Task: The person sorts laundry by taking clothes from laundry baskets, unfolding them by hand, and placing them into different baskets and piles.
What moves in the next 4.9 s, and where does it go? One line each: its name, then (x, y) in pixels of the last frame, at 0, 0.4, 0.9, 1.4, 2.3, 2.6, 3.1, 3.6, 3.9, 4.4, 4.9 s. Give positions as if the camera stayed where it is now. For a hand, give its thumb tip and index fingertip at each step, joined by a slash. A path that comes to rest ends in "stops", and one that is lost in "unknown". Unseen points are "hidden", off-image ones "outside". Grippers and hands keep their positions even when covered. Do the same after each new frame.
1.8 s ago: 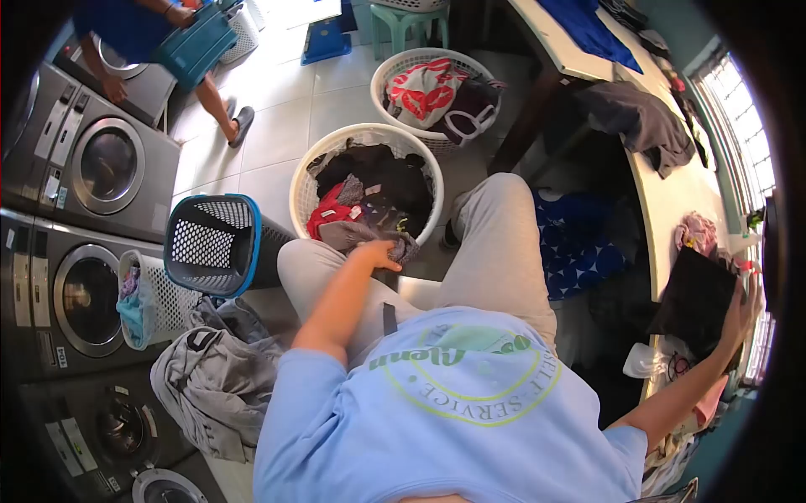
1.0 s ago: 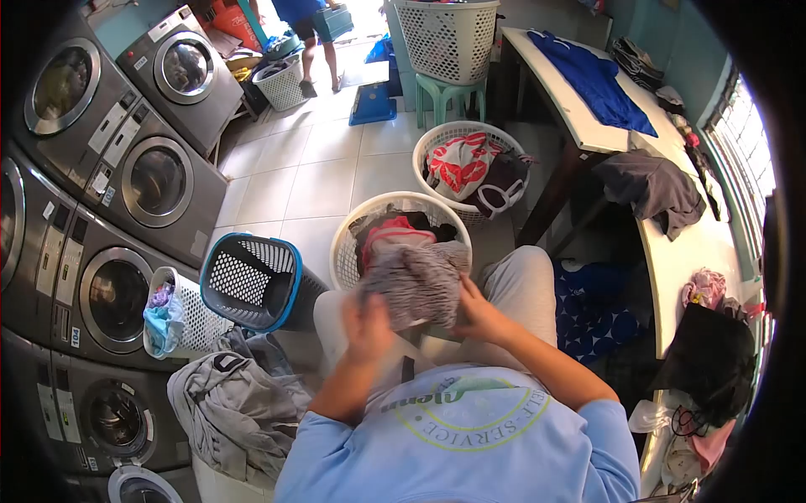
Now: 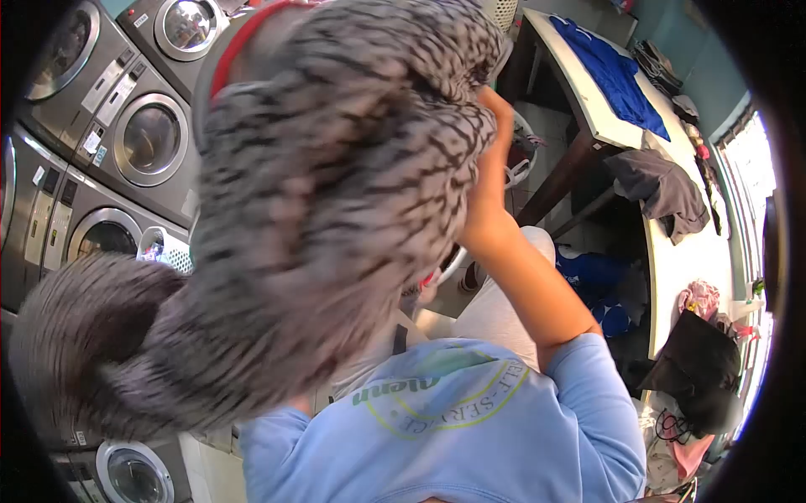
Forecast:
grey patterned zip hoodie with red trim: (321, 214) (302, 258) (361, 249) (392, 247) (263, 116) (362, 121) (355, 135) (347, 163) (421, 278) (413, 269) (499, 308)
left hand: (121, 286)/(129, 249) (142, 293)/(150, 265) (200, 277)/(210, 276) (367, 287)/(348, 264) (42, 143)/(62, 115) (161, 102)/(174, 96) (147, 123)/(161, 121) (157, 387)/(173, 357) (344, 282)/(341, 265) (366, 284)/(361, 271) (362, 278)/(356, 252)
right hand: (411, 166)/(410, 127) (449, 218)/(430, 215) (462, 210)/(472, 212) (440, 260)/(452, 250) outside outside outside (675, 15)/outside (556, 239)/(558, 236) (474, 244)/(471, 228) (705, 355)/(697, 352)

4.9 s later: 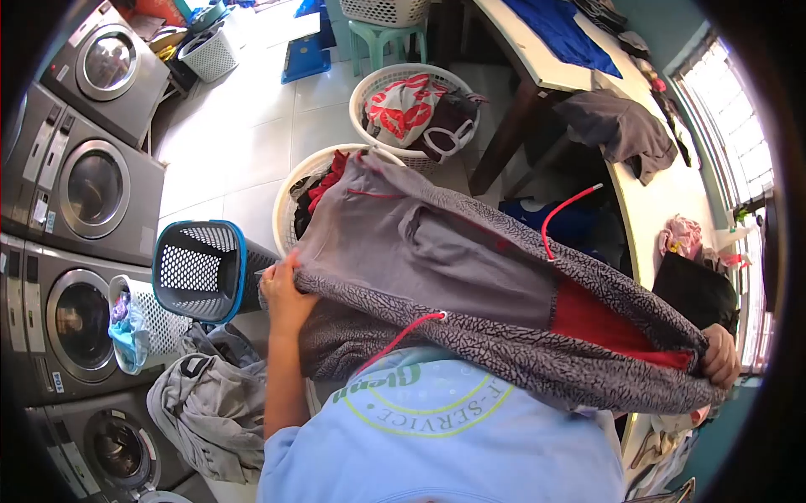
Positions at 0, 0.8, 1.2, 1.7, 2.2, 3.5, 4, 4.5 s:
grey patterned zip hoodie with red trim: (460, 296) (368, 260) (355, 273) (339, 298) (318, 333) (341, 313) (325, 360) (347, 358)
left hand: (314, 287)/(300, 263) (253, 335)/(249, 330) (239, 341)/(244, 339) (292, 387)/(283, 373) (260, 418)/(250, 408) (259, 381)/(259, 371) (240, 401)/(231, 398) (247, 397)/(242, 397)
right hand: (698, 304)/(690, 300) (405, 181)/(418, 174) (341, 162)/(335, 167) (323, 373)/(305, 351) (293, 413)/(282, 402) (269, 335)/(266, 327) (244, 370)/(240, 370) (251, 378)/(246, 374)

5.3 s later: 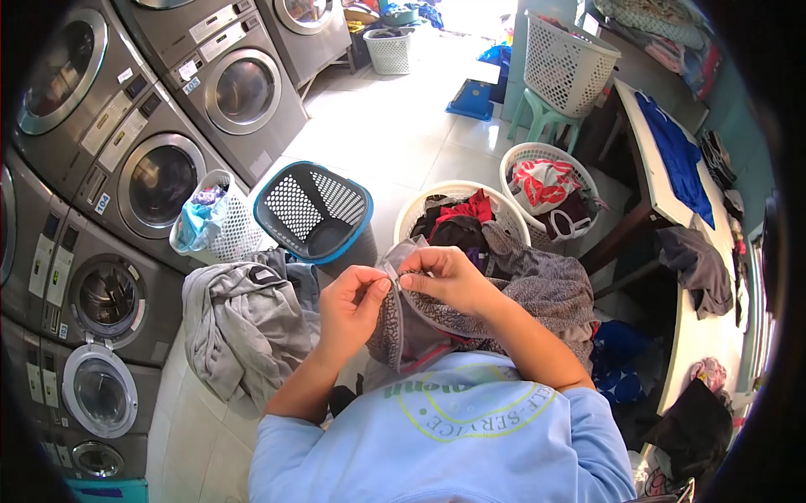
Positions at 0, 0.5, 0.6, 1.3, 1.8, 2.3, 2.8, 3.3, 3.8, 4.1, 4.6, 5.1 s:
grey patterned zip hoodie with red trim: (497, 292) (493, 291) (492, 292) (487, 298) (493, 295) (484, 299) (495, 288) (490, 298) (483, 294) (479, 296) (478, 298) (472, 296)
left hand: (385, 282)/(383, 280) (379, 271)/(380, 268) (377, 271)/(378, 268) (381, 262)/(380, 275) (382, 236)/(382, 256) (380, 253)/(374, 274) (378, 222)/(377, 243) (373, 269)/(377, 264) (371, 257)/(375, 261) (337, 232)/(342, 234) (342, 241)/(347, 236) (334, 240)/(339, 236)
right hand: (402, 283)/(400, 279) (399, 285)/(388, 262) (400, 285)/(390, 264) (396, 302)/(387, 293) (404, 278)/(392, 267) (392, 297)/(386, 287) (402, 275)/(396, 266) (400, 283)/(391, 272) (395, 292)/(387, 278) (404, 310)/(396, 299) (392, 318)/(395, 309) (394, 315)/(391, 306)

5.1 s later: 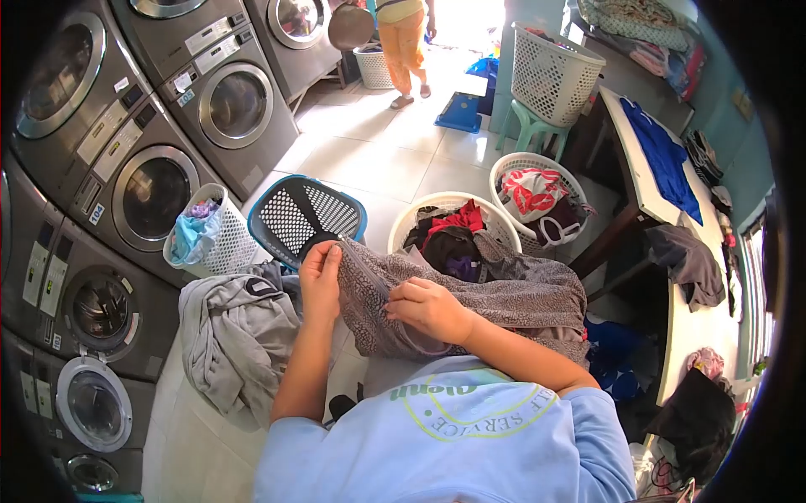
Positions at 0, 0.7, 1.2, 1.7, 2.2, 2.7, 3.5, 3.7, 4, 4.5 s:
grey patterned zip hoodie with red trim: (469, 299) (435, 304) (402, 269) (434, 285) (271, 271) (241, 339) (235, 331) stops
small red garment: (456, 219) (456, 219) (456, 219) (456, 219) (456, 219) (456, 219) (456, 219) (469, 221) (456, 232) (493, 227)
left hand: (334, 248)/(340, 244) (306, 228)/(311, 228) (160, 162)/(167, 159) (381, 309)/(329, 240) (203, 268)/(179, 254) (162, 305)/(143, 301) (442, 236)/(432, 234) (469, 226)/(465, 223) (482, 255)/(460, 241) (486, 220)/(487, 224)
right hand: (395, 319)/(393, 310) (522, 344)/(515, 332) (584, 278)/(587, 272) (494, 224)/(488, 216) (480, 224)/(477, 191) (540, 262)/(541, 245) (554, 267)/(561, 264) (560, 264)/(564, 265) (563, 260)/(565, 263) (555, 258)/(558, 262)

